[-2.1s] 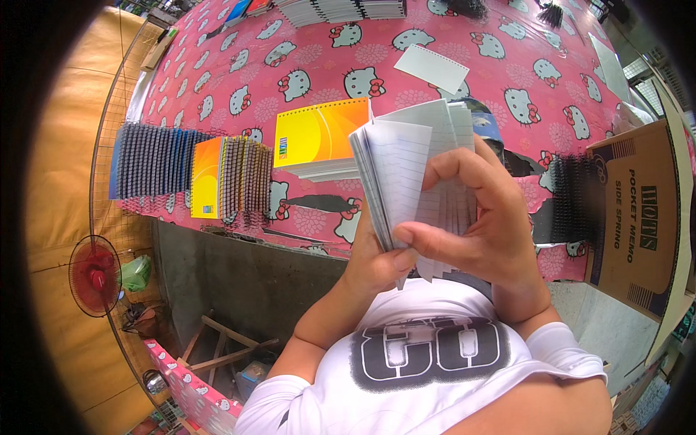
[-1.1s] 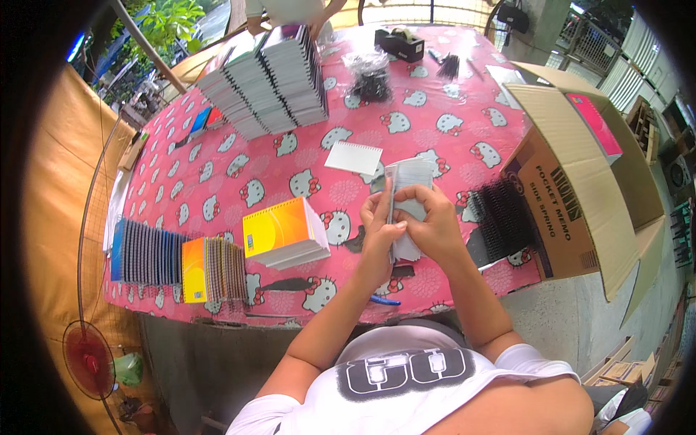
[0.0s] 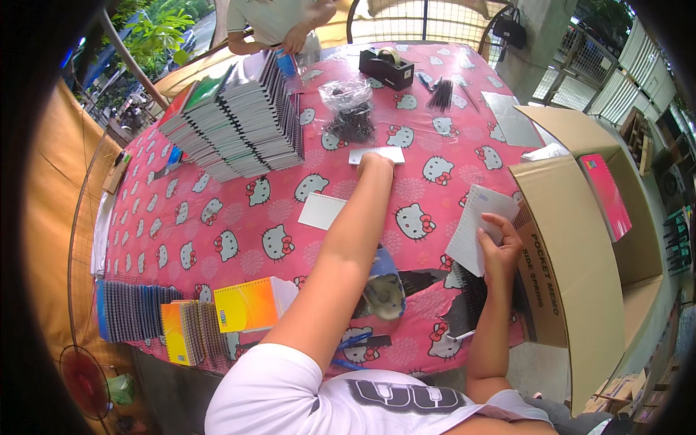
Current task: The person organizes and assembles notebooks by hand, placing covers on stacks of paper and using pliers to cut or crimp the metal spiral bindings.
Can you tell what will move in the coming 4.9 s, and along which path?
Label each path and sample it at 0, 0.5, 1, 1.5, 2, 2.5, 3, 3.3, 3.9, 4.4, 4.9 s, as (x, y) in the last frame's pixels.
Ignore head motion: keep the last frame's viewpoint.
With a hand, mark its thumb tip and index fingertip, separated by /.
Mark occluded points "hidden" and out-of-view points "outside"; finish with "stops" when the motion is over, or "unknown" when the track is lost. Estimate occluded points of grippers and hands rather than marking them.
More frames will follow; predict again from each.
yellow-orange pocket notebook: (478, 226) (456, 220) (282, 284) (235, 320) (224, 289) (243, 293) (232, 311) (199, 332) (245, 291) (248, 291) (234, 299)
white punched paper sheet: (324, 211) (324, 211) (332, 206) (339, 202) (183, 289) (214, 295) hidden hidden hidden hidden hidden
left hand: (370, 151)/(368, 157) (386, 143)/(381, 152) (258, 288)/(254, 269) (211, 329)/(205, 312) (211, 292)/(186, 268) (235, 298)/(194, 268) (222, 308)/(202, 305) (197, 340)/(185, 351) (230, 299)/(215, 284) (245, 291)/(240, 283) (246, 294)/(241, 284)
right hand: (481, 230)/(484, 216) (461, 217)/(490, 186) (356, 216)/(359, 199) (352, 191)/(361, 176) (241, 286)/(232, 247) (262, 293)/(260, 271) (250, 309)/(250, 306) (234, 353)/(238, 361) (259, 289)/(256, 273) (267, 296)/(268, 272) (472, 260)/(479, 255)

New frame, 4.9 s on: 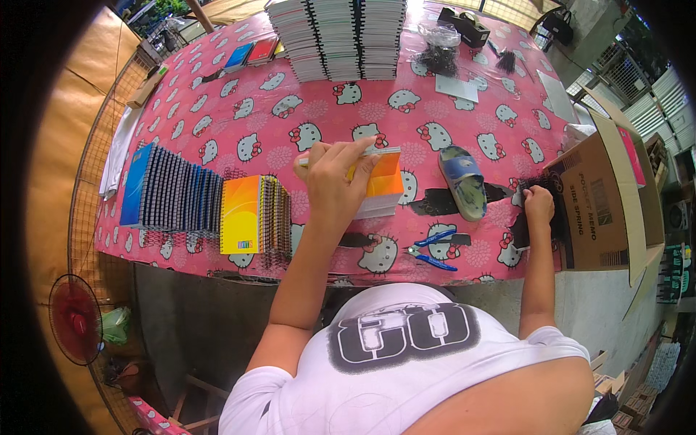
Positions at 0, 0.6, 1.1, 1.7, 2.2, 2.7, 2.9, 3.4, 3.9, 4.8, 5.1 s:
yellow-orange pocket notebook: (357, 161) (359, 162) (357, 162) (357, 164) (355, 163) (357, 166) (358, 172) (370, 159) (374, 163) (372, 160) (361, 166)
blue and grey slipper: (462, 182) (462, 182) (462, 182) (462, 182) (462, 182) (462, 182) (462, 182) (439, 120) (450, 107) (421, 137) (423, 170)
black spiral binding coil: (526, 194) (429, 149) (427, 150) (421, 152) (416, 152) (412, 162) (431, 168) (447, 161) (415, 152) (384, 145) (352, 150)
left hand: (376, 156)/(371, 146) (380, 161)/(370, 151) (382, 162)/(371, 151) (379, 167)/(376, 148) (378, 163)/(373, 148) (375, 170)/(374, 154) (373, 172)/(368, 157) (385, 161)/(377, 145) (367, 157)/(357, 135) (340, 159)/(333, 137) (345, 159)/(337, 137)
right hand: (526, 193)/(531, 190) (422, 156)/(419, 141) (413, 160)/(408, 146) (407, 160)/(406, 147) (400, 156)/(404, 147) (400, 159)/(404, 157) (475, 156)/(488, 161) (460, 131)/(460, 118) (430, 127)/(418, 106) (444, 148)/(443, 131) (371, 179)/(373, 151)

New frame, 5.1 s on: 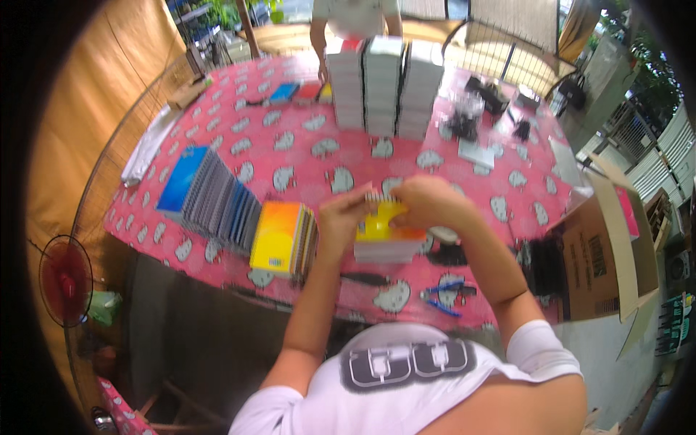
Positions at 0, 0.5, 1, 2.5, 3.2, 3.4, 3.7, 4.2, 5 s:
yellow-orange pocket notebook: (389, 213) (389, 200) (393, 209) (285, 225) (272, 236) stops
yellow-orange pocket notebook: (389, 233) (389, 233) (389, 233) (389, 233) (394, 214) (381, 218) (375, 227) (389, 219) (387, 211)
blue-handled pliers: (440, 296) (436, 299) (429, 256) (433, 292) stops
black spiral binding coil: (383, 198) (399, 191) (405, 207) (307, 239) (297, 239) stops
left hand: (373, 206)/(368, 186) (392, 204)/(386, 196) (392, 232)/(388, 226) (249, 249)/(254, 239) (265, 251)/(251, 239) (286, 237)/(281, 226) (305, 234)/(304, 223) (358, 209)/(350, 183) (398, 210)/(398, 200)
right hand: (395, 225)/(398, 202) (432, 306)/(435, 278) (426, 268)/(437, 241) (299, 204)/(293, 194) (369, 239)/(353, 231) (366, 234)/(348, 229) (368, 234)/(350, 226) (422, 214)/(426, 184) (459, 215)/(468, 198)

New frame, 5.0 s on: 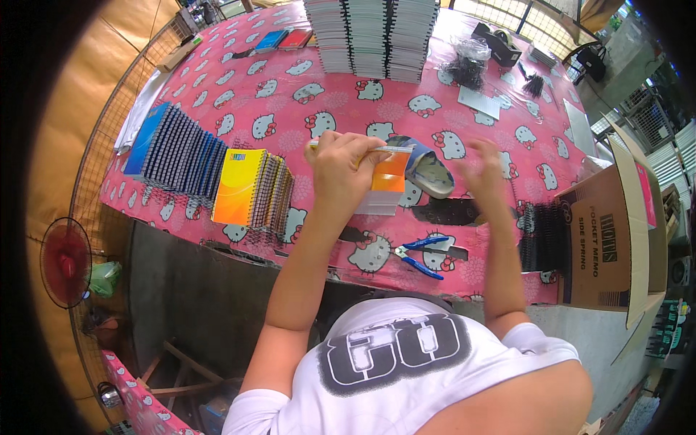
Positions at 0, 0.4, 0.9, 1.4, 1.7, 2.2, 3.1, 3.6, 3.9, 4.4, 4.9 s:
yellow-orange pocket notebook: (364, 153) (369, 153) (368, 154) (367, 154) (368, 154) (372, 158) (376, 160) (380, 161) (379, 153) (391, 145) (374, 152)
blue and grey slipper: (422, 166) (422, 166) (422, 166) (422, 166) (422, 166) (422, 166) (478, 119) (403, 117) (397, 111) (442, 163) (442, 163)
black spiral binding coil: hidden (516, 188) (438, 152) (437, 152) (433, 153) (455, 166) (446, 174) (410, 150) (389, 139) (394, 127) (373, 138)
left hand: (380, 154)/(380, 142) (390, 157)/(386, 143) (394, 159)/(385, 146) (397, 156)/(385, 144) (392, 160)/(387, 145) (390, 164)/(385, 151) (389, 162)/(379, 139) (349, 147)/(342, 127) (341, 152)/(337, 131) (355, 142)/(348, 121) (358, 149)/(351, 128)
right hand: (458, 166)/(470, 149) (502, 182)/(507, 177) (429, 156)/(429, 139) (424, 160)/(424, 149) (413, 155)/(419, 142) (408, 159)/(415, 153) (449, 145)/(440, 118) (422, 130)/(411, 106) (428, 130)/(426, 108) (468, 136)/(473, 110) (385, 165)/(372, 138)

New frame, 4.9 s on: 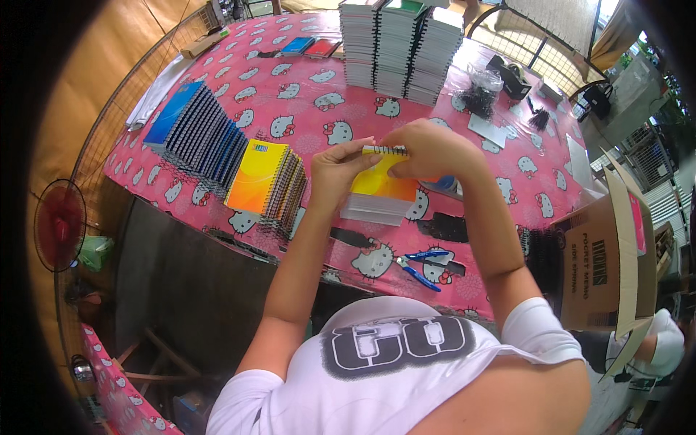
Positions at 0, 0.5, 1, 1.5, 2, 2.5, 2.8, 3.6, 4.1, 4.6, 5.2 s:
yellow-orange pocket notebook: (389, 163) (407, 158) (377, 133) (364, 136) (258, 169) stops
yellow-orange pocket notebook: (384, 187) (384, 187) (384, 187) (384, 187) (384, 187) (384, 187) (388, 169) (390, 162) (393, 167) (393, 172) (404, 163)
blue-handled pliers: (420, 266) (420, 266) (434, 216) (395, 186) (409, 255) stops
black spiral binding coil: (389, 150) (409, 142) (384, 127) (373, 130) (277, 175) stops
left hand: (378, 156)/(373, 137) (386, 150)/(383, 135) (382, 140)/(371, 126) (357, 155)/(356, 144) (215, 180)/(218, 191) (225, 175)/(223, 169) (240, 168)/(238, 156) (353, 144)/(347, 131) (364, 169)/(369, 136) (389, 169)/(389, 156) (399, 173)/(400, 156)
right hand: (401, 175)/(391, 149) (425, 241)/(431, 220) (427, 235)/(437, 203) (405, 201)/(402, 180) (408, 261)/(411, 241) (351, 194)/(337, 180) (349, 191)/(340, 184) (374, 176)/(366, 147) (400, 177)/(409, 161) (412, 190)/(428, 165) (532, 242)/(537, 242)

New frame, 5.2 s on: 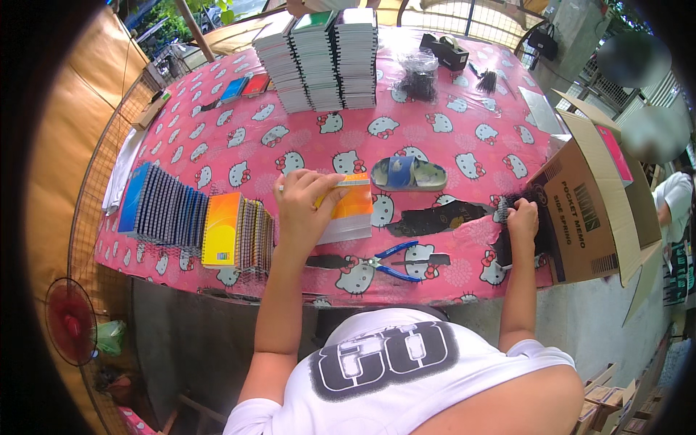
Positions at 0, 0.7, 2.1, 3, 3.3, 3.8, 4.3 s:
yellow-orange pocket notebook: (332, 188) (330, 190) (331, 189) (330, 190) (327, 196) (315, 203) (323, 188)
black spiral binding coil: (511, 207) (382, 218) (384, 178) (383, 177) (383, 184) (387, 199) (378, 172)
left hand: (343, 193)/(339, 175) (339, 193)/(336, 178) (352, 190)/(343, 175) (352, 191)/(345, 175) (346, 202)/(346, 191) (337, 219)/(342, 208) (347, 198)/(351, 185)
right hand: (511, 207)/(516, 205) (379, 231)/(378, 164) (370, 186)/(366, 176) (373, 185)/(364, 176) (375, 191)/(367, 180) (376, 215)/(363, 199) (365, 184)/(359, 180)

